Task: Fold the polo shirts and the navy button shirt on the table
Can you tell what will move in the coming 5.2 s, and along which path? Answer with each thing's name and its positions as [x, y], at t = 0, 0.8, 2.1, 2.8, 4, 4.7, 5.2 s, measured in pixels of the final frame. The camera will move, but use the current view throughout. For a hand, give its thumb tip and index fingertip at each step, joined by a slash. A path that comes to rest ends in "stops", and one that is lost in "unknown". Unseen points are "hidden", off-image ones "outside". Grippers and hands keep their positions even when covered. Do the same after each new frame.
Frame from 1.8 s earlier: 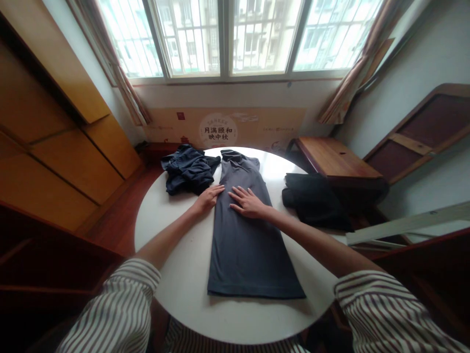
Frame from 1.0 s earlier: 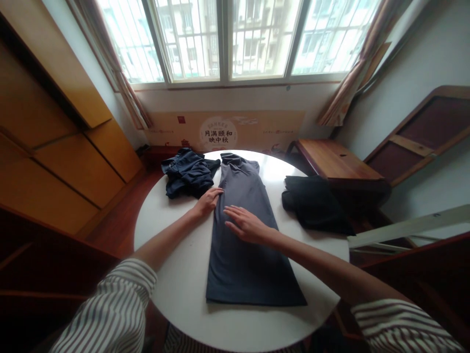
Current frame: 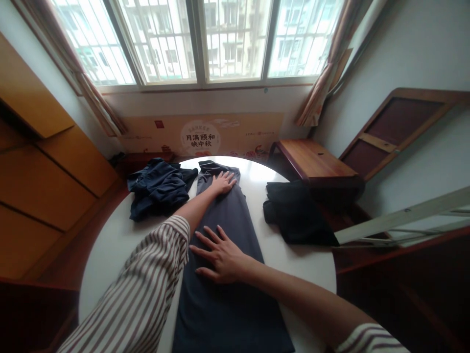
gray polo shirt: [224, 238] [223, 238] [213, 275] [220, 214] [218, 214] [220, 214] [222, 210]
left hand: [236, 181]/[234, 174] [206, 245]/[212, 245] [132, 346]/[152, 336] [187, 181]/[190, 190] [213, 227]/[219, 213] [204, 198]/[198, 197] [210, 189]/[208, 188]
right hand: [196, 276]/[189, 249] [207, 295]/[210, 288] [287, 304]/[268, 278] [238, 188]/[240, 182] [230, 239]/[223, 226] [232, 194]/[239, 192] [234, 192]/[234, 184]

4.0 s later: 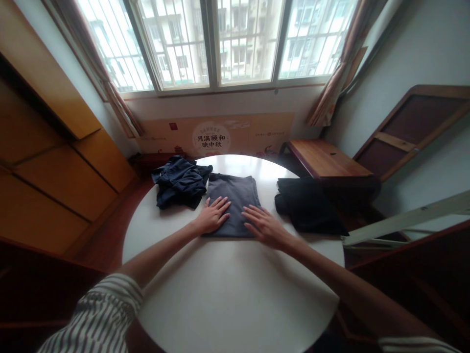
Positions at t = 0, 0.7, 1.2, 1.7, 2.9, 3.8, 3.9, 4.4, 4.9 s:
gray polo shirt: [233, 205] [234, 207] [236, 203] [235, 205] [240, 234] [235, 224] stops
left hand: [229, 216]/[234, 204] [220, 191]/[214, 191] [225, 183]/[223, 182] [223, 196]/[212, 181] [208, 212]/[203, 198] [223, 228]/[222, 211] [218, 221]/[218, 208] [217, 208]/[208, 211] [214, 217]/[210, 214]
right hand: [246, 226]/[238, 215] [245, 188]/[252, 187] [247, 186]/[248, 179] [249, 200]/[256, 183] [269, 211]/[268, 196] [246, 218]/[248, 203] [249, 214]/[252, 201] [247, 215]/[247, 206] [252, 209]/[250, 203]

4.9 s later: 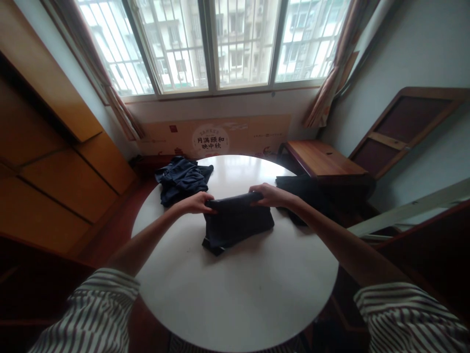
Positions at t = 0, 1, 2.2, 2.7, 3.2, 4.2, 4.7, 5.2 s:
gray polo shirt: [236, 222] [241, 228] [242, 228] [242, 231] [242, 231] [243, 230] [233, 234] [237, 237]
left hand: [216, 212]/[213, 211] [217, 213]/[216, 213] [224, 223]/[227, 216] [252, 211]/[258, 209] [266, 209]/[271, 209] [209, 208]/[212, 197] [225, 200]/[222, 199] [229, 215]/[233, 205]
right hand: [252, 204]/[250, 199] [257, 212]/[257, 207] [265, 219]/[267, 215] [265, 222]/[267, 222] [271, 219]/[271, 224] [274, 222]/[269, 214] [263, 228]/[260, 226] [283, 256]/[258, 244]

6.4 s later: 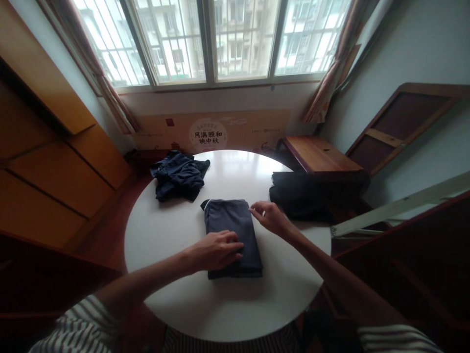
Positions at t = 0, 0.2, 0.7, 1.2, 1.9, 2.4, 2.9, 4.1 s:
gray polo shirt: [233, 233] [233, 236] [233, 237] [233, 239] [253, 230] [300, 190] [304, 189] [298, 192]
left hand: [239, 255]/[244, 244] [230, 273]/[236, 262] [227, 273]/[234, 269] [215, 210]/[209, 207] [240, 219]/[239, 211] [294, 184]/[272, 175] [305, 205]/[287, 185] [277, 228]/[279, 223]
right hand: [249, 209]/[250, 212] [241, 204]/[242, 202] [239, 199]/[246, 200] [234, 209]/[240, 207] [265, 200]/[268, 187] [302, 168]/[306, 163] [302, 169]/[306, 163] [261, 171]/[265, 166]

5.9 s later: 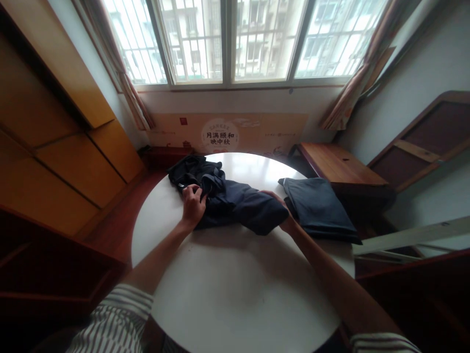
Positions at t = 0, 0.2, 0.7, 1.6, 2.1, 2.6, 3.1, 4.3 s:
navy button shirt: [234, 204] [228, 206] [238, 243] [226, 227] [236, 252] [226, 195] [230, 209] [237, 240]
left hand: [205, 193]/[205, 193] [205, 189]/[206, 188] [233, 212]/[233, 214] [217, 193]/[217, 194] [201, 244]/[207, 237] [208, 141]/[206, 136] [208, 219]/[198, 201] [194, 187]/[192, 188]
right hand: [263, 200]/[254, 196] [268, 198]/[257, 198] [243, 240]/[234, 218] [258, 215]/[254, 213] [279, 234]/[285, 235] [262, 158]/[264, 159] [273, 247]/[265, 247] [280, 243]/[281, 247]

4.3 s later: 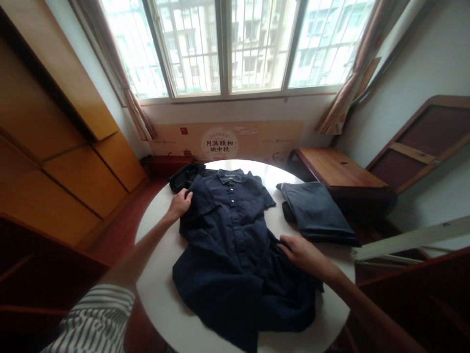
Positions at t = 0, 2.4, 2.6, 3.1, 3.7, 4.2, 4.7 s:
navy button shirt: [236, 245] [235, 231] stops
right hand: [279, 247]/[280, 252] [252, 214]/[251, 204] [276, 269]/[270, 242] [305, 278]/[294, 256] [294, 281]/[289, 272] [265, 314]/[259, 268] [263, 293]/[255, 287]

